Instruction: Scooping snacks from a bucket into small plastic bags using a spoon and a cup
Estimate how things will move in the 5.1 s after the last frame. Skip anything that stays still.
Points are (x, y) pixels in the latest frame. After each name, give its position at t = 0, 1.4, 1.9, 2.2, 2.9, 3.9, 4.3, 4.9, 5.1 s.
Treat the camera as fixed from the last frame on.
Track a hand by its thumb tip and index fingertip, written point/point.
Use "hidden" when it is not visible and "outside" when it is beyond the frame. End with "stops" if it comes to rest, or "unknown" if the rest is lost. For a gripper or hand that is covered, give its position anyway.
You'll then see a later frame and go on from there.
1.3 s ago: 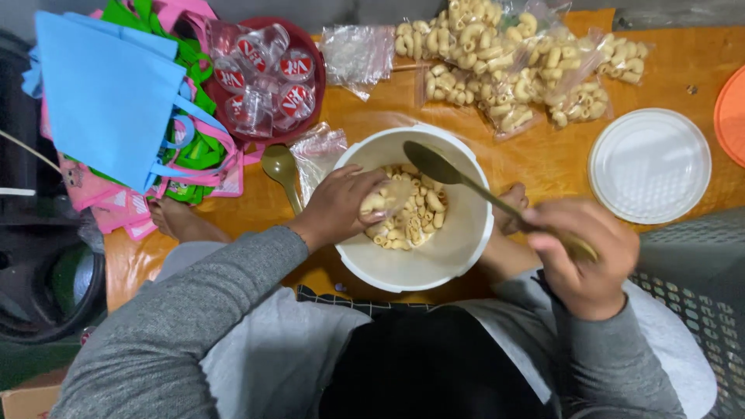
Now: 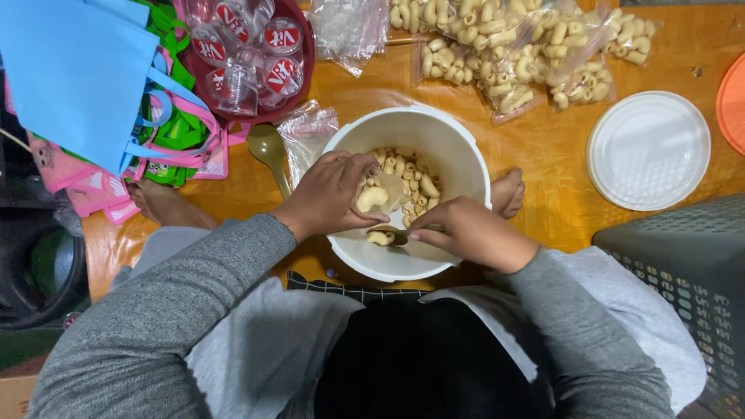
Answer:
olive long-handled spoon: (407, 236) (444, 187) (435, 193) (430, 205) (421, 230) stops
small clear zip bag of snacks: (377, 194) (370, 183) (373, 180) (384, 195) (396, 194) (387, 201) (390, 192) (394, 198) (393, 189)
left hand: (383, 225)/(373, 165) (388, 220)/(365, 165) (389, 220)/(369, 159) (404, 231)/(388, 183) (416, 244)/(413, 177) (398, 188)/(399, 179) (403, 212)/(402, 174) (392, 186)/(393, 174) (381, 173)/(388, 170)
right hand: (411, 234)/(407, 232) (510, 228)/(498, 216) (437, 213)/(433, 178) (392, 232)/(378, 202) (422, 195)/(411, 186) (412, 189)/(416, 178) stops

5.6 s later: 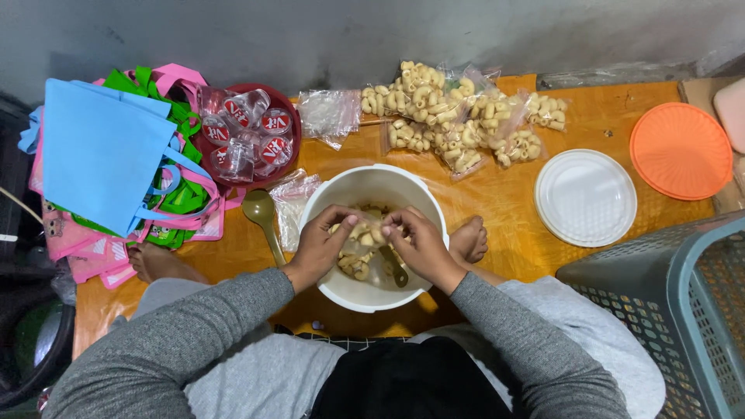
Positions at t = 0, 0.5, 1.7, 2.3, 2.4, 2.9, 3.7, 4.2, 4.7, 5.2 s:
small clear zip bag of snacks: (365, 235) (368, 250) (353, 238) (421, 171) (437, 94) (439, 88) stops
small clear zip bag: hidden hidden hidden hidden hidden (297, 195) (302, 205) (286, 187) (394, 200) (396, 194)
left hand: (354, 217)/(360, 215) (372, 240)/(373, 239) (338, 210)/(343, 216) (317, 210)/(325, 204) (322, 219)/(324, 204) (302, 217)/(291, 209) (290, 202)/(297, 210) (244, 167)/(256, 163) (365, 205)/(366, 200) (368, 198)/(359, 201)
right hand: (384, 229)/(386, 223) (380, 238)/(379, 237) (381, 238)/(384, 236) (461, 186)/(456, 185) (518, 163)/(480, 141) (414, 230)/(408, 217) (418, 224)/(411, 217) (413, 227)/(411, 212) (417, 220)/(422, 203) (428, 206)/(433, 194)

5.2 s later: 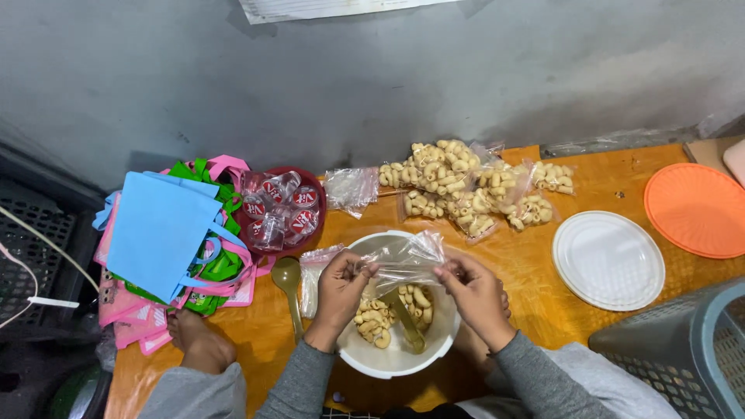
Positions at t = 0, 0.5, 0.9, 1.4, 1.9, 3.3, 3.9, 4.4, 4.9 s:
olive long-handled spoon: (403, 317) (403, 317) (403, 317) (403, 317) (403, 317) (430, 316) (459, 310) (481, 305) (524, 280)
small clear zip bag: (404, 261) (412, 257) (393, 298) (388, 323) (345, 260) (421, 263) (433, 254) (429, 262) (420, 258)
white plastic bucket: (393, 305) (393, 305) (393, 305) (393, 305) (393, 305) (441, 304) (444, 305) (436, 299) (436, 299)
left hand: (378, 265)/(370, 268) (395, 288)/(374, 260) (353, 363)/(406, 279) (403, 356)/(423, 273) (369, 288)/(351, 227) (442, 294)/(431, 227) (455, 281)/(444, 218) (449, 280)/(443, 233) (437, 280)/(427, 229)
right hand: (435, 271)/(439, 260) (446, 264)/(450, 258) (438, 299)/(435, 275) (426, 326)/(409, 319) (425, 289)/(419, 269) (432, 327)/(422, 320) (439, 324)/(434, 319) (506, 289)/(505, 289) (606, 278)/(580, 289)

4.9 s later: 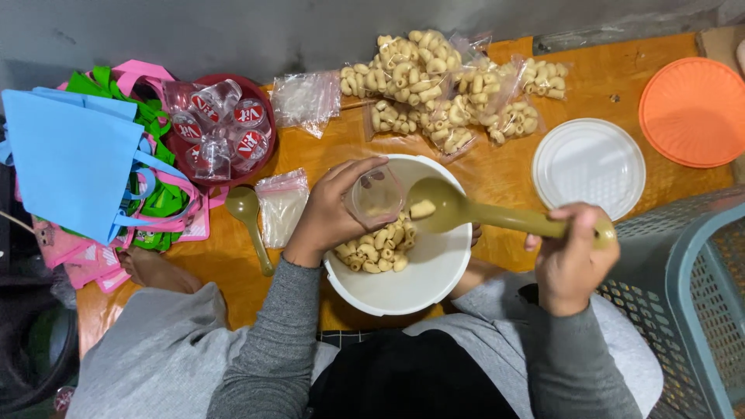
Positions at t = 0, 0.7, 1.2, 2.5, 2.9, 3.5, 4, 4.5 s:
olive long-handled spoon: (495, 215) (424, 240) (387, 252) (376, 236) (414, 243) (452, 242) (454, 238) (386, 251)
small clear zip bag: (376, 196) (369, 201) (382, 209) (379, 211) (396, 223) (382, 217) (386, 212) (380, 214)
left hand: (396, 219)/(383, 160) (392, 227)/(384, 169) (404, 232)/(400, 177) (404, 244)/(397, 175) (415, 255)/(415, 186) (406, 245)/(401, 182) (406, 238)/(395, 180) (406, 244)/(398, 179)
right hand: (587, 213)/(556, 224) (486, 240)/(494, 231) (438, 243)/(435, 242) (437, 238)/(438, 234) (432, 245)/(427, 241) (569, 191)/(537, 207) (584, 324)/(558, 281) (437, 247)/(435, 244)

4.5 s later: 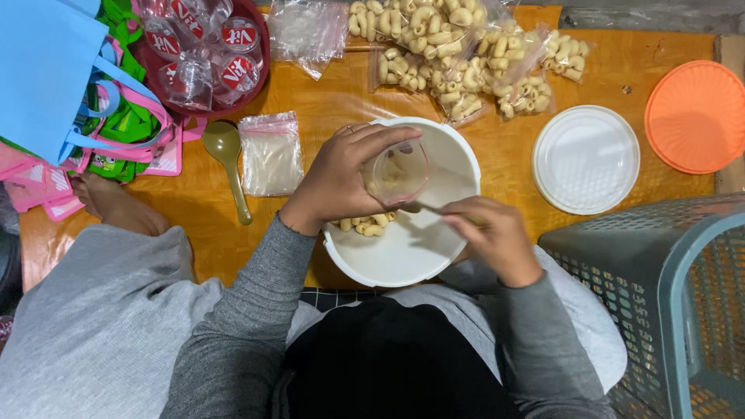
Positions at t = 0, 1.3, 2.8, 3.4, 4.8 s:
olive long-handled spoon: (433, 209) (517, 188) (534, 196) hidden (493, 198)
small clear zip bag: (396, 171) (393, 172) (394, 170) (409, 182) (389, 175)
left hand: (420, 207)/(423, 134) (412, 204)/(415, 136) (417, 196)/(416, 131) (431, 212)/(435, 146) (408, 200)/(408, 133)
right hand: (444, 215)/(442, 212) (627, 183)/(583, 191) (628, 303)/(594, 260) (411, 196)/(418, 195) (586, 174)/(553, 192)

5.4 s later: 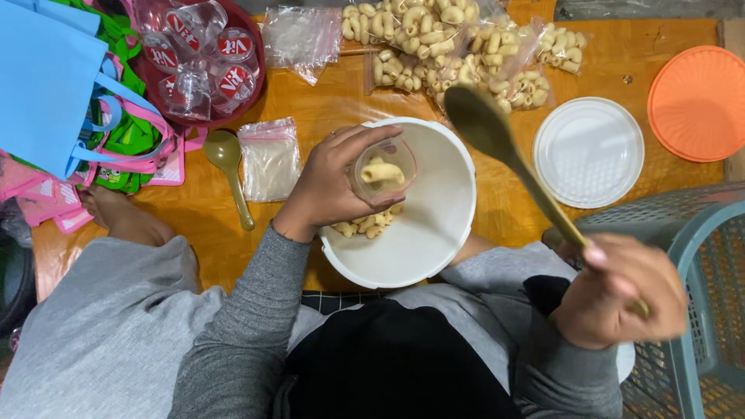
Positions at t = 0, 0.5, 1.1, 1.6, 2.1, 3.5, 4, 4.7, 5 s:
olive long-handled spoon: (533, 186) (408, 217) (457, 201) (491, 196) (429, 214) (406, 217) (518, 188) (391, 219) (382, 218)
small clear zip bag: (383, 170) (391, 170) (379, 167) (381, 168) (381, 170) (369, 169) (367, 166) (377, 170) (377, 170)
left hand: (405, 196)/(399, 130) (413, 191)/(410, 136) (401, 198)/(396, 128) (400, 196)/(388, 125) (403, 200)/(400, 131) (390, 197)/(385, 131) (386, 189)/(381, 125) (397, 199)/(394, 130) (396, 198)/(393, 132)
right hand: (621, 283)/(590, 250) (415, 217)/(418, 216) (514, 169)/(507, 179) (602, 288)/(567, 256) (448, 227)/(443, 222) (450, 185)/(445, 188) (621, 261)/(612, 244) (400, 224)/(397, 219) (401, 212)/(394, 211)

